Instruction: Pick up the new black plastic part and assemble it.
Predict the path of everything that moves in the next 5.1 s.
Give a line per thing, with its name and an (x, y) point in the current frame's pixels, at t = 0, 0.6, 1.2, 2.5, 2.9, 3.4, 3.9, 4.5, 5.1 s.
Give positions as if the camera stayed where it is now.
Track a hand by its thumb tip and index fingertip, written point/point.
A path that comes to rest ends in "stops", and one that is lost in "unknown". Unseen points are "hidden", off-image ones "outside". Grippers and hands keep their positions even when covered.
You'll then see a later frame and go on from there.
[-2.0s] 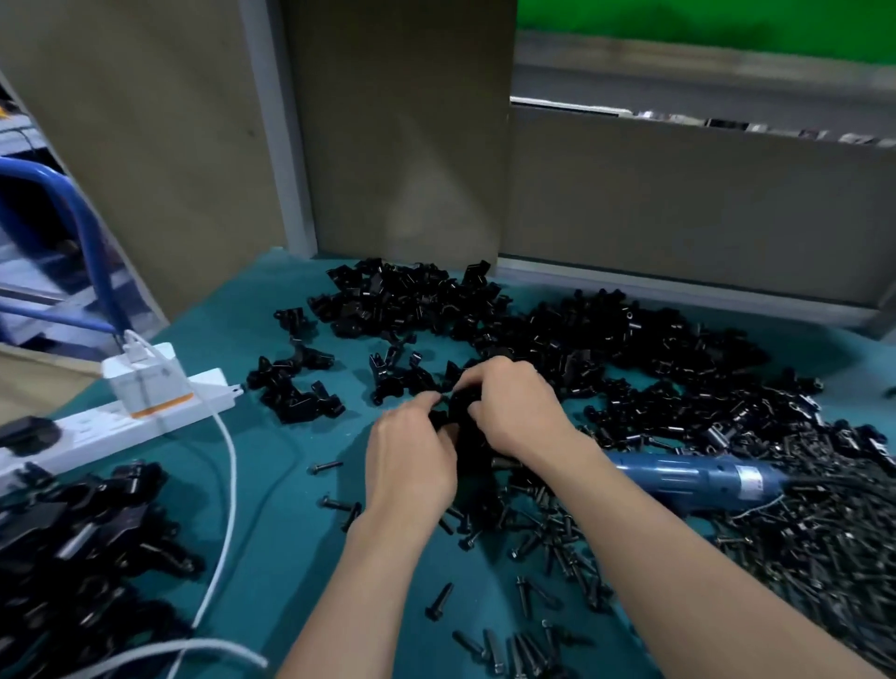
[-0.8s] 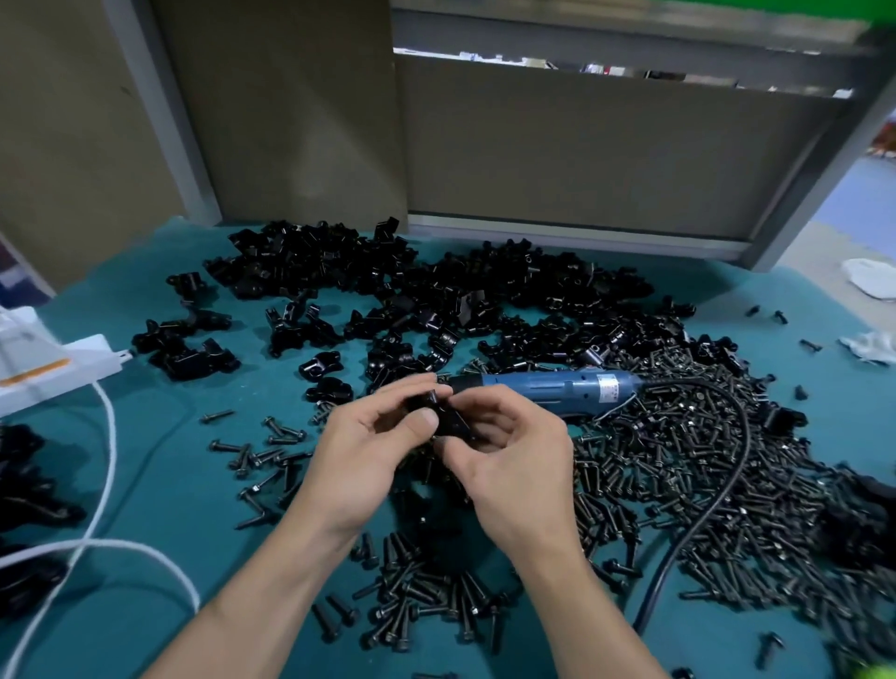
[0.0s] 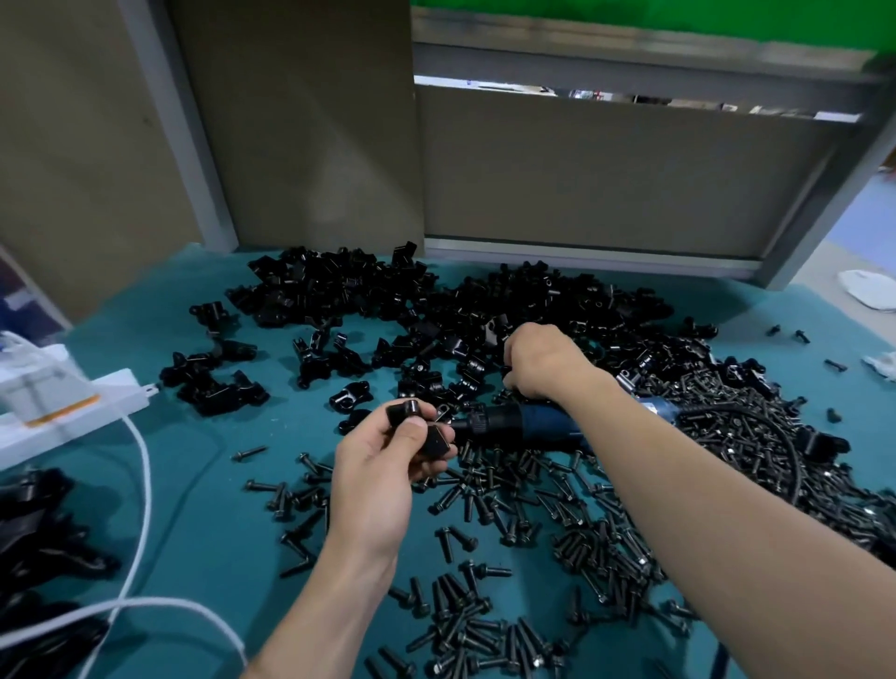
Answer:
black plastic clamp half: (419, 427) (443, 451) (464, 477) (423, 464) (431, 471) (448, 453) (448, 455) (436, 454) (450, 459)
black plastic clamp half with threaded boss: hidden (495, 422) (481, 424) (441, 443) (445, 444) (463, 432) (461, 434) (440, 435) (461, 444)
left hand: (408, 418)/(440, 415) (470, 476)/(478, 473) (479, 481)/(495, 482) (403, 419)/(436, 440) (407, 432)/(451, 454) (466, 411)/(477, 392) (476, 432)/(480, 410) (447, 430)/(451, 420) (483, 463)/(459, 420)
right hand: (515, 378)/(515, 371) (503, 418)/(480, 386) (484, 434)/(505, 416) (448, 470)/(446, 435) (453, 481)/(447, 436) (458, 469)/(464, 425) (453, 483)/(467, 442) (494, 516)/(507, 498) (524, 431)/(511, 429)

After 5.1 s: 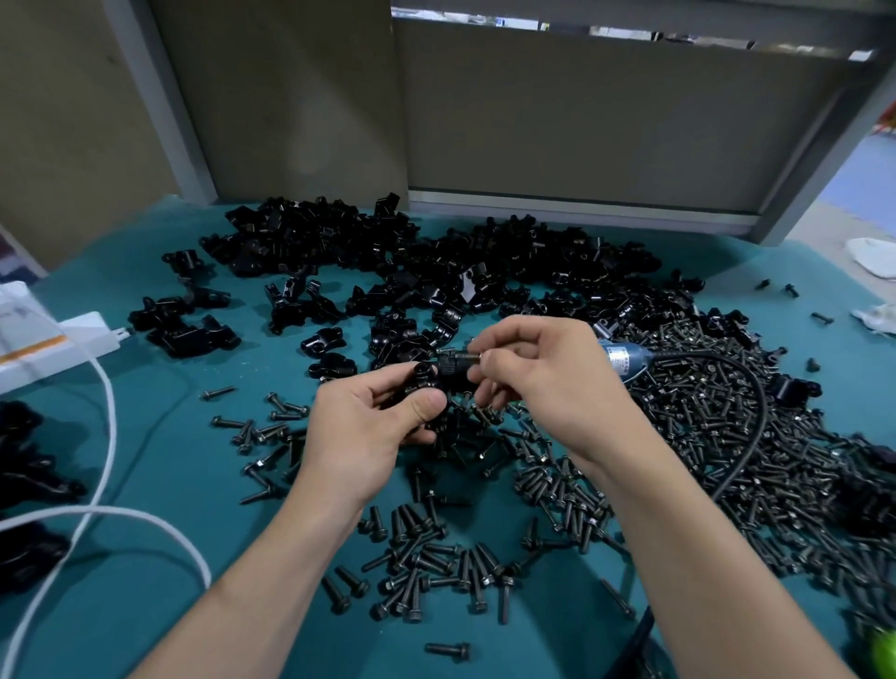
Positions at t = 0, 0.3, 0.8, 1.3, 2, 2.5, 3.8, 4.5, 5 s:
black plastic clamp half: (413, 395) (412, 391) (406, 398) (410, 404) (407, 400) (415, 400) (426, 392) (445, 428) (410, 397)
black plastic clamp half with threaded boss: (424, 381) (427, 378) (423, 379) (429, 388) (428, 382) (433, 385) (435, 382) (451, 412) (421, 379)
dark metal screw: (463, 356) (450, 383) (445, 389) (445, 393) (444, 386) (450, 392) (500, 352) hidden hidden
left hand: (443, 396)/(426, 360) (445, 396)/(418, 359) (447, 401)/(421, 356) (454, 410)/(443, 370) (457, 402)/(440, 354) (466, 403)/(465, 368) (463, 399)/(461, 370) (448, 425)/(477, 398) (432, 382)/(441, 359)
right hand: (488, 368)/(473, 363) (471, 380)/(461, 384) (454, 370)/(462, 407) (459, 386)/(464, 393) (458, 383)/(463, 394) (459, 391)/(468, 390) (505, 369)/(505, 356) (504, 426)/(480, 418) (490, 449)/(478, 426)

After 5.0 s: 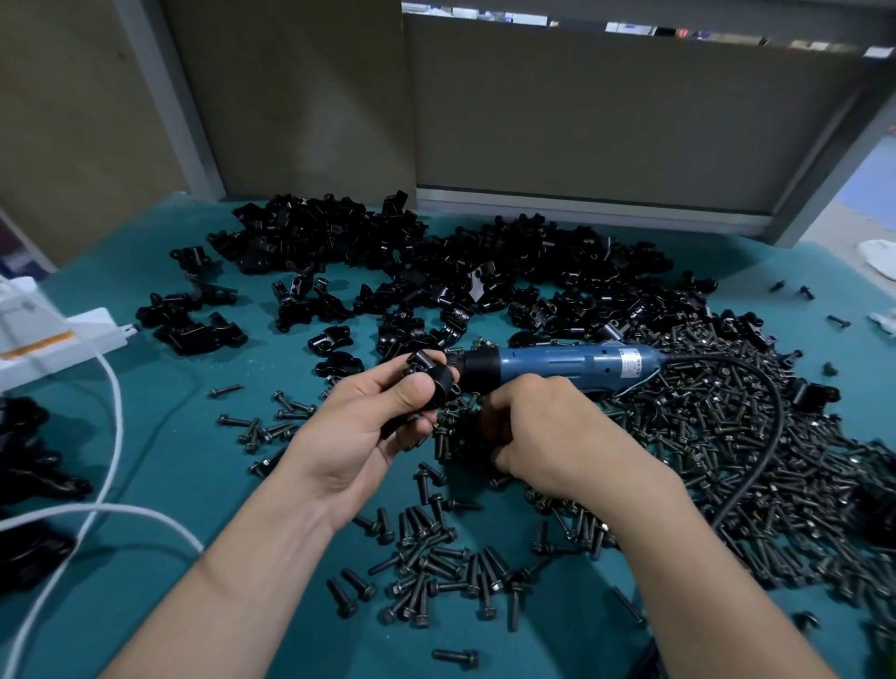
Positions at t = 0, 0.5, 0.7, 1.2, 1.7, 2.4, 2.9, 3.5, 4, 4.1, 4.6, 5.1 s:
black plastic clamp half with threaded boss: (430, 379) (435, 382) (434, 382) (433, 383) (438, 387) (445, 386) (436, 388) (445, 392) (439, 386) (441, 390) (445, 393) (437, 386)
dark metal screw: hidden hidden (477, 362) (458, 376) (456, 387) (463, 389) (456, 392) (463, 397) (459, 393) (461, 397) (462, 396) (454, 387)
left hand: (442, 383)/(450, 360) (443, 394)/(454, 374) (455, 402)/(457, 372) (457, 400)/(463, 360) (462, 406)/(468, 371) (460, 402)/(464, 363) (449, 407)/(456, 366) (456, 412)/(457, 368) (450, 406)/(442, 361) (452, 409)/(446, 363) (455, 411)/(449, 364) (444, 404)/(448, 365)
right hand: (498, 451)/(487, 428) (497, 391)/(479, 375) (473, 371)/(479, 359) (471, 384)/(467, 373) (458, 385)/(462, 395) (465, 368)/(477, 395) (460, 368)/(474, 415) (462, 369)/(481, 421) (463, 381)/(464, 401) (462, 375)/(472, 417) (467, 379)/(472, 413) (511, 361)/(506, 401)

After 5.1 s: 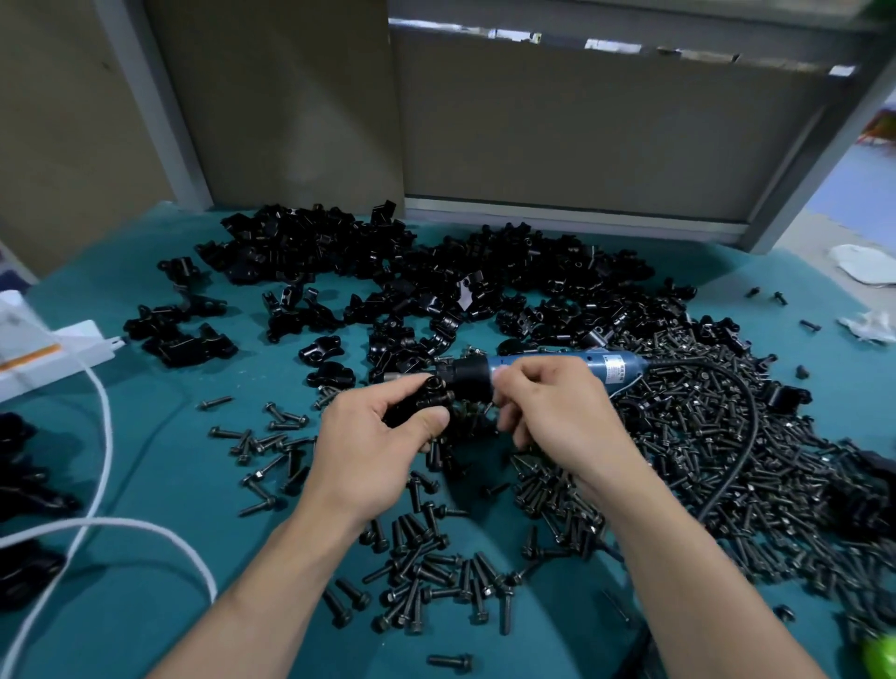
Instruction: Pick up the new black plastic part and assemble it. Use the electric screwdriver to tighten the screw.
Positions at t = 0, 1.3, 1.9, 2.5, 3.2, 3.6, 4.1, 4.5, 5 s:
black plastic clamp half: (410, 405) (371, 379) (409, 404) (406, 412) (403, 409) (399, 414) (397, 413) (409, 418) (433, 441)
black plastic clamp half with threaded boss: (428, 393) (381, 366) (423, 393) (425, 398) (422, 395) (417, 399) (416, 399) (419, 407) (442, 425)
dark metal screw: (445, 395) hidden hidden (442, 394) (439, 396) (434, 402) (429, 402) (429, 403) (448, 409)
blue electric screwdriver: (560, 365) (553, 362) (621, 303) (605, 331) (600, 325) (592, 325) (586, 329) (585, 328) (598, 319)
left hand: (436, 411)/(438, 373) (383, 368)/(357, 335) (438, 404)/(420, 363) (437, 417)/(425, 375) (428, 416)/(421, 373) (428, 423)/(422, 379) (428, 420)/(420, 377) (443, 426)/(429, 376) (446, 438)/(451, 403)
right hand: (500, 368)/(496, 408) (512, 347)/(528, 360) (570, 278)/(579, 288) (563, 301)/(576, 309) (559, 298)/(578, 296) (549, 301)/(575, 297) (544, 305)/(569, 303) (543, 306)/(567, 302) (560, 291)/(573, 282)

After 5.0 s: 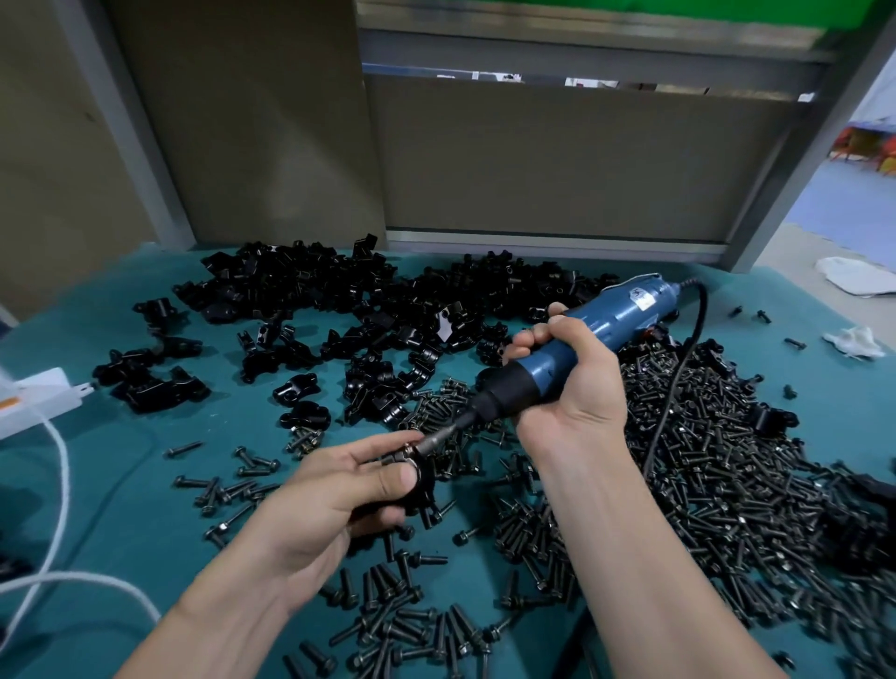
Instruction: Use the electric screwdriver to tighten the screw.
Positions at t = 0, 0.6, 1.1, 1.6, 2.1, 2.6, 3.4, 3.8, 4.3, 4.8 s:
black plastic clamp half: (403, 486) (347, 446) (355, 449) (350, 440) (350, 430) (346, 430) (363, 440) (386, 453) (400, 459) (402, 469)
black plastic clamp half with threaded boss: (413, 468) (362, 423) (367, 430) (352, 423) (356, 418) (351, 418) (373, 430) (400, 440) (413, 446) (416, 456)
blue electric screwdriver: (567, 353) (550, 371) (514, 395) stops
left hand: (415, 484)/(424, 443) (359, 424)/(387, 421) (376, 431)/(393, 421) (370, 423)/(380, 421) (388, 433)/(381, 417) (386, 430)/(380, 417) (402, 449)/(395, 425) (428, 473)/(425, 436) (440, 484)/(436, 442) (443, 490)/(441, 449)
right hand: (531, 323)/(545, 314) (511, 377)/(528, 373) (514, 418)/(494, 422) (510, 488)/(506, 500) (489, 468)/(478, 469) (445, 498)/(417, 490) (489, 472)/(470, 479) (478, 440)/(465, 440) (457, 452)/(449, 454) (452, 458)/(449, 465)

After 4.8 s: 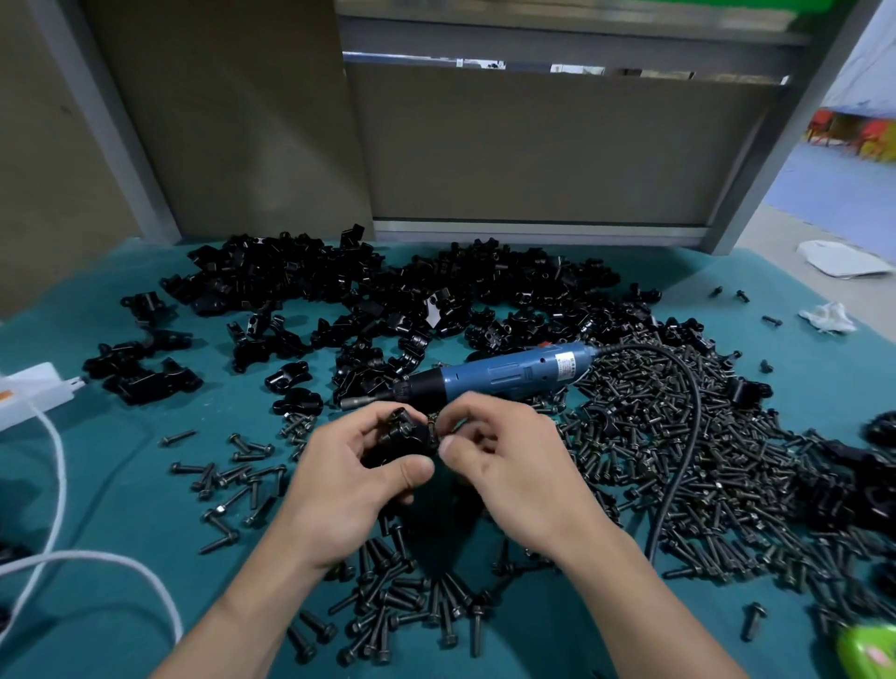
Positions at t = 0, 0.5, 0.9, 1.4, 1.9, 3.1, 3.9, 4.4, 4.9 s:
black plastic clamp half: (393, 447) (399, 449) (396, 445) (394, 445) (394, 446) (397, 443) (383, 434) (340, 420) (326, 419)
black plastic clamp half with threaded boss: (407, 434) (412, 437) (409, 434) (408, 434) (406, 434) (409, 430) (394, 423) (347, 407) (334, 408)
dark metal screw: (434, 438) (434, 439) (434, 438) (435, 442) (429, 441) (433, 438) (419, 428) (369, 402) (357, 412)
left hand: (435, 466)/(431, 426) (436, 474)/(435, 430) (440, 473)/(434, 426) (436, 470)/(432, 427) (433, 473)/(430, 428) (435, 466)/(434, 424) (423, 449)/(411, 401) (373, 408)/(362, 390) (364, 412)/(353, 401)
right hand: (442, 435)/(439, 441) (440, 426)/(458, 468) (442, 421)/(455, 460) (445, 439)/(446, 452) (437, 433)/(458, 472) (440, 431)/(445, 450) (455, 398)/(455, 446) (496, 356)/(498, 388) (483, 361)/(491, 369)

